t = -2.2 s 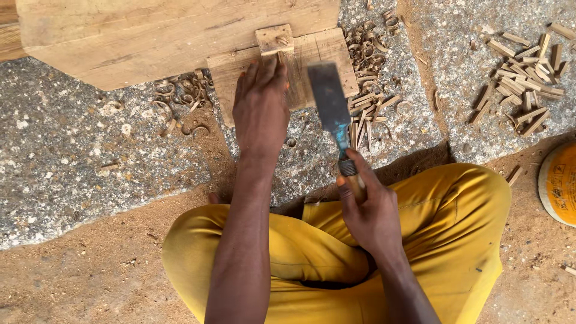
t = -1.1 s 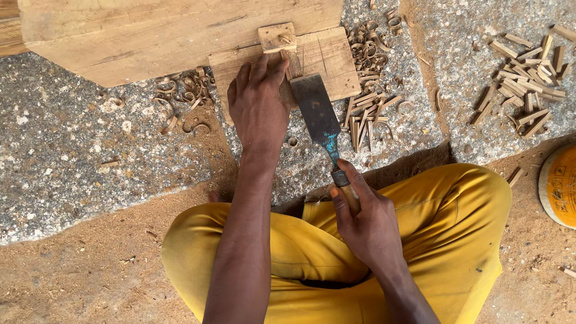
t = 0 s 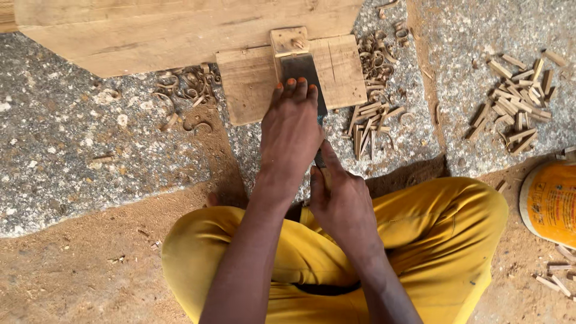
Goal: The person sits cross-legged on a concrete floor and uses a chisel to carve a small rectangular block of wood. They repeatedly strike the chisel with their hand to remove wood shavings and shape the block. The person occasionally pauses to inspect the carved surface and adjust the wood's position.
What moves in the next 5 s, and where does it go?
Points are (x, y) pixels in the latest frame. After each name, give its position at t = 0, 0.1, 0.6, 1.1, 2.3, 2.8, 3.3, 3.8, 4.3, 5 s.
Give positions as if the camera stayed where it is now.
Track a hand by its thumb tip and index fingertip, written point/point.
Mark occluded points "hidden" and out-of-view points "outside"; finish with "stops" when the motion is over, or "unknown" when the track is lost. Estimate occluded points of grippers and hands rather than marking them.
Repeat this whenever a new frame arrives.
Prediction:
wide chisel with wooden handle: (314, 121) (312, 120) (356, 134) (344, 140) (345, 139) (345, 138) (346, 139) (343, 143) (329, 145) (329, 143)
left hand: (308, 120)/(309, 84) (307, 117)/(309, 81) (283, 84)/(295, 63) (296, 85)/(307, 64) (285, 80)/(304, 45) (282, 87)/(294, 53) (286, 83)/(290, 62) (286, 87)/(294, 64) (281, 92)/(292, 63) (280, 93)/(294, 64)
right hand: (315, 171)/(324, 131) (314, 171)/(322, 132) (353, 184)/(363, 155) (345, 190)/(353, 164) (344, 192)/(352, 160) (344, 191)/(353, 159) (345, 192)/(354, 159) (344, 193)/(351, 165) (335, 195)/(341, 165) (334, 194)/(341, 163)

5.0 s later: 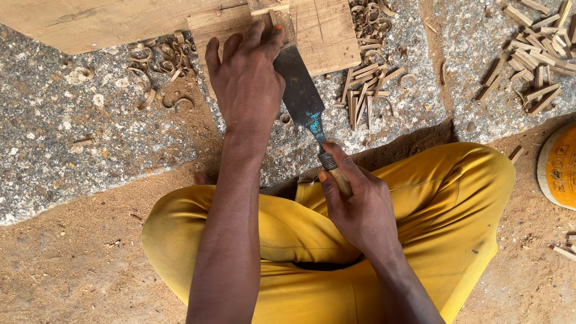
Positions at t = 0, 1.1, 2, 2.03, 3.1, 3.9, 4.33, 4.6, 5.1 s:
wide chisel with wooden handle: (313, 121) (294, 81) (334, 117) (332, 118) (311, 101) (340, 101) (331, 118) (332, 96) (349, 94)
left hand: (264, 69)/(275, 35) (304, 84)/(302, 61) (268, 66)/(277, 30) (268, 64)/(279, 31) (271, 99)/(296, 64) (277, 62)/(282, 30) (269, 59)/(276, 34) (271, 69)/(270, 32) (275, 69)/(269, 31)
right hand: (320, 175)/(327, 142) (308, 155)/(307, 133) (338, 171)/(346, 140) (336, 172)/(344, 140) (312, 157)/(317, 120) (341, 155)/(351, 124) (334, 171)/(341, 142) (333, 153)/(341, 120) (347, 148)/(358, 117)

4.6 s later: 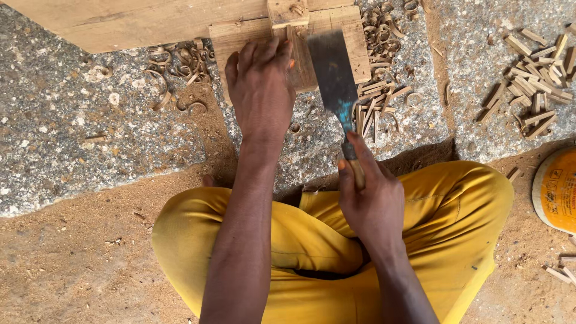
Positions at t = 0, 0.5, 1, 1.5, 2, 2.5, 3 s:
wide chisel with wooden handle: (343, 108) (359, 107) (340, 128) (341, 126) (342, 129) (333, 130) (323, 131)
left hand: (282, 80)/(284, 45) (286, 80)/(283, 44) (279, 68)/(290, 45) (282, 63)/(295, 50) (287, 67)/(294, 55) (282, 77)/(294, 54) (281, 77)/(292, 53)
right hand: (341, 162)/(350, 131) (355, 158)/(366, 129) (343, 179)/(351, 148) (342, 181)/(350, 147) (341, 181)/(350, 148) (336, 184)/(344, 154) (328, 185)/(335, 153)

